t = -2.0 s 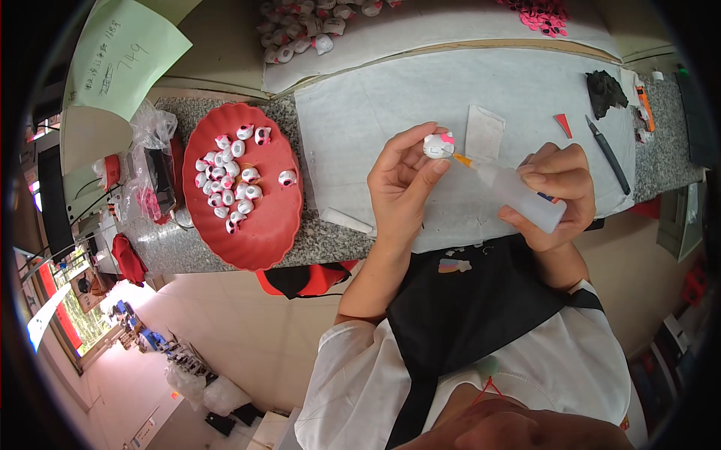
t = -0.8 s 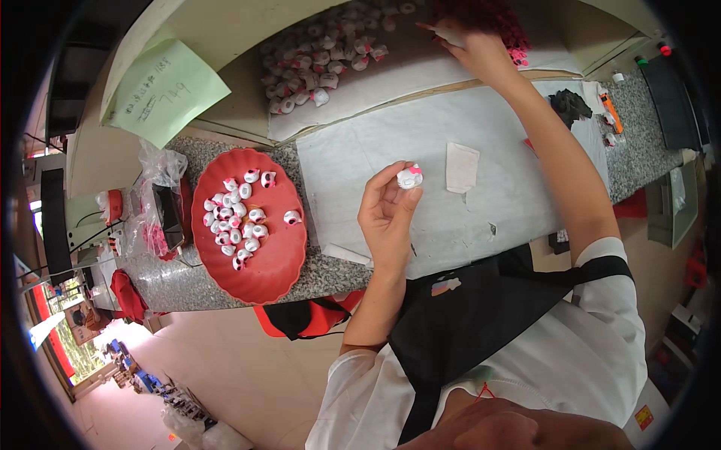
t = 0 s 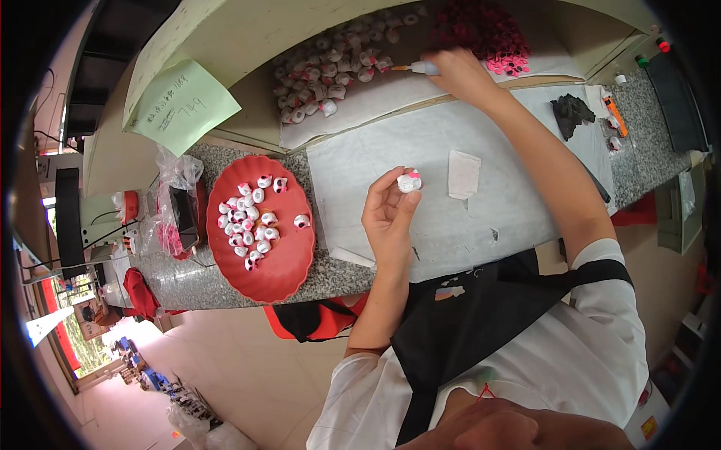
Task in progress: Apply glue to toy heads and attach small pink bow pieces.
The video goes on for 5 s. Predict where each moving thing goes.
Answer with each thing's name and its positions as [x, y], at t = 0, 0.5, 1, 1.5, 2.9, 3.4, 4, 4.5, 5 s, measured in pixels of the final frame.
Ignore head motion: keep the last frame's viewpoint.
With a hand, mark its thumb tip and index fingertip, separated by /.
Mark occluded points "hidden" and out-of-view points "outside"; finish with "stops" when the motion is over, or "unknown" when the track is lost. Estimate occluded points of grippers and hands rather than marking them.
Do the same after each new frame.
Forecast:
translucent glue bottle with orange nozzle: [428, 67] [455, 103] [490, 175] [479, 183] [477, 188] [472, 188] [486, 184] [491, 179] [512, 174]
white toy head with pink bow: [409, 181] [398, 181] [421, 186] [433, 190] [443, 195] [395, 198] [275, 201] stops
white toy head with pink bow: hidden hidden hidden hidden hidden hidden hidden [407, 62] [421, 178]
tiny pink and black toy glasses: hidden hidden [452, 189] [434, 199] [442, 204] [365, 201] [279, 201] stops
left hand: [418, 195]/[400, 171] [407, 193]/[388, 169] [427, 199]/[412, 174] [431, 200]/[427, 179] [441, 210]/[437, 186] [397, 202]/[391, 186] [412, 12]/outside [417, 71]/[414, 51] [428, 192]/[410, 164]
right hand: [432, 77]/[424, 59] [463, 110]/[443, 88] [460, 191]/[461, 184] [449, 198]/[451, 190] [452, 207]/[446, 188] [450, 202]/[440, 176] [465, 195]/[457, 175] [478, 194]/[476, 167] [509, 190]/[513, 162]

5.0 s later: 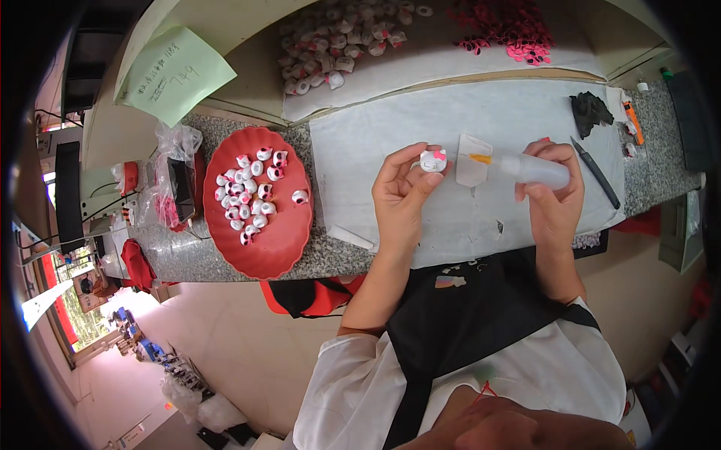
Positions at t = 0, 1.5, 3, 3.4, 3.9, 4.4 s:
translucent glue bottle with orange nozzle: [530, 169] [509, 211] [498, 60] [513, 168] [498, 171] [492, 182]
white toy head with pink bow: [433, 161] [443, 174] [420, 165] [443, 166] [450, 173] [456, 187]
tiny pink and black toy glasses: hidden hidden hidden [466, 172] [452, 180] [455, 195]
left hand: [438, 176]/[422, 144] [450, 191]/[437, 159] [429, 180]/[408, 151] [446, 180]/[430, 151] [451, 187]/[444, 161] [450, 199]/[448, 177]
right hand: [524, 185]/[531, 156] [485, 234]/[524, 201] [493, 70]/[487, 52] [477, 180]/[481, 170] [463, 182]/[470, 173] [460, 201]/[457, 175]

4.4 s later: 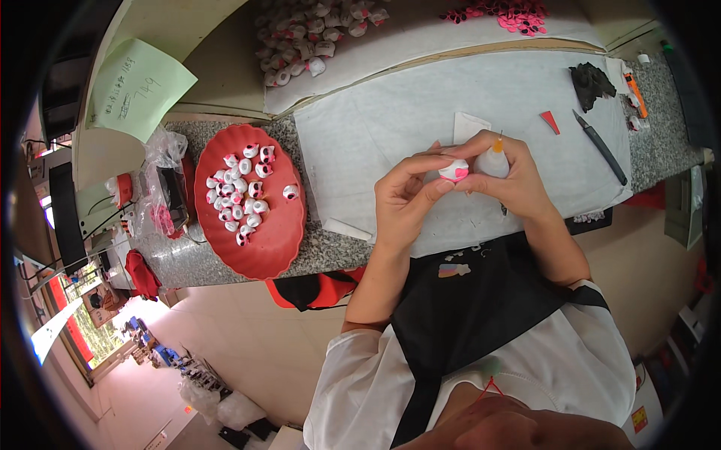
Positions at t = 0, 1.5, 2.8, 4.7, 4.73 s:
translucent glue bottle with orange nozzle: [492, 162] [515, 129] [518, 180] [507, 193] [508, 192]
white toy head with pink bow: [454, 170] hidden [291, 191] stops
tiny pink and black toy glasses: [454, 179] hidden [294, 194] stops
left hand: [449, 183]/[445, 159] [342, 90]/[333, 67] [431, 165]/[410, 126] [441, 164]/[428, 136] [441, 164]/[427, 135]
right hand: [459, 185]/[454, 156] [494, 143]/[490, 98] [499, 200]/[532, 164] [482, 212]/[516, 175] [484, 210]/[519, 173]

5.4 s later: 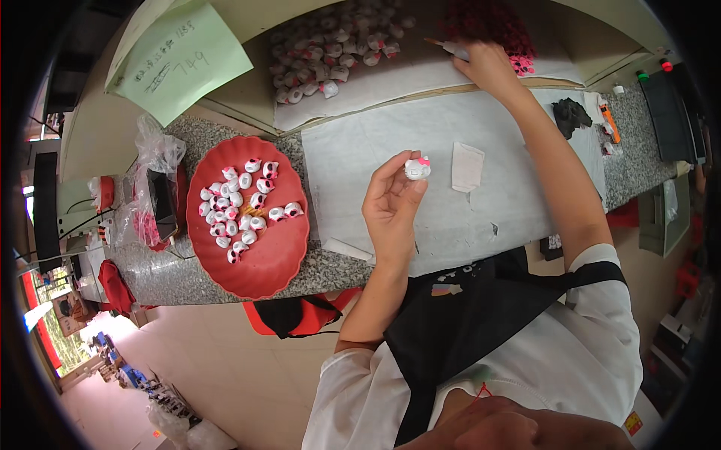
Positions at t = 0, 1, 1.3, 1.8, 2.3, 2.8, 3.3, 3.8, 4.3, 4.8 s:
translucent glue bottle with orange nozzle: [458, 51] [493, 168] [482, 190] [502, 160] [488, 176] [485, 180] [491, 182] [488, 179] [488, 178] [481, 161]
white toy head with pink bow: [417, 168] [432, 171] [431, 168] [433, 171] [439, 174] [445, 181] [457, 191] [453, 184] [452, 187] [423, 170]
tiny pink and black toy glasses: hidden [453, 167] [448, 171] [459, 174] [441, 182] [450, 189] [458, 199] [452, 192] [440, 184] [428, 175]
left hand: [424, 183]/[404, 153] [432, 184]/[423, 155] [430, 181]/[425, 154] [437, 186]/[423, 157] [442, 190]/[433, 163] [443, 195]/[437, 173] [451, 204]/[451, 184] [451, 200]/[446, 176] [451, 200]/[450, 179] [424, 181]/[416, 160]
right hand: [456, 60]/[458, 42] [463, 171]/[466, 162] [460, 182]/[464, 169] [470, 170]/[472, 165] [455, 177]/[459, 172] [457, 197]/[454, 168] [462, 205]/[456, 181] [462, 199]/[452, 176] [460, 197]/[454, 175] [475, 167]/[476, 155]

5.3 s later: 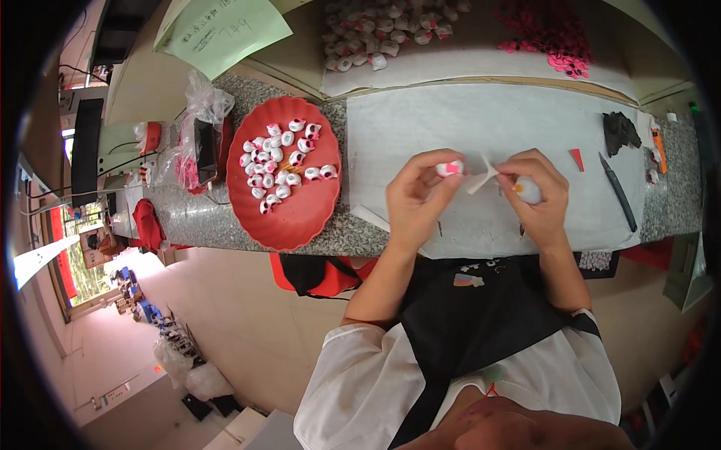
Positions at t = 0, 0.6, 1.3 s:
translucent glue bottle with orange nozzle: [527, 190] [545, 168] [572, 171]
folded white tissue: [482, 175] [510, 165] [510, 165]
left hand: [452, 176]/[447, 153] [460, 14]/[461, 3] [466, 162]/[460, 142]
right hand: [502, 181]/[504, 168] [534, 170]/[551, 135] [569, 183]/[577, 157]

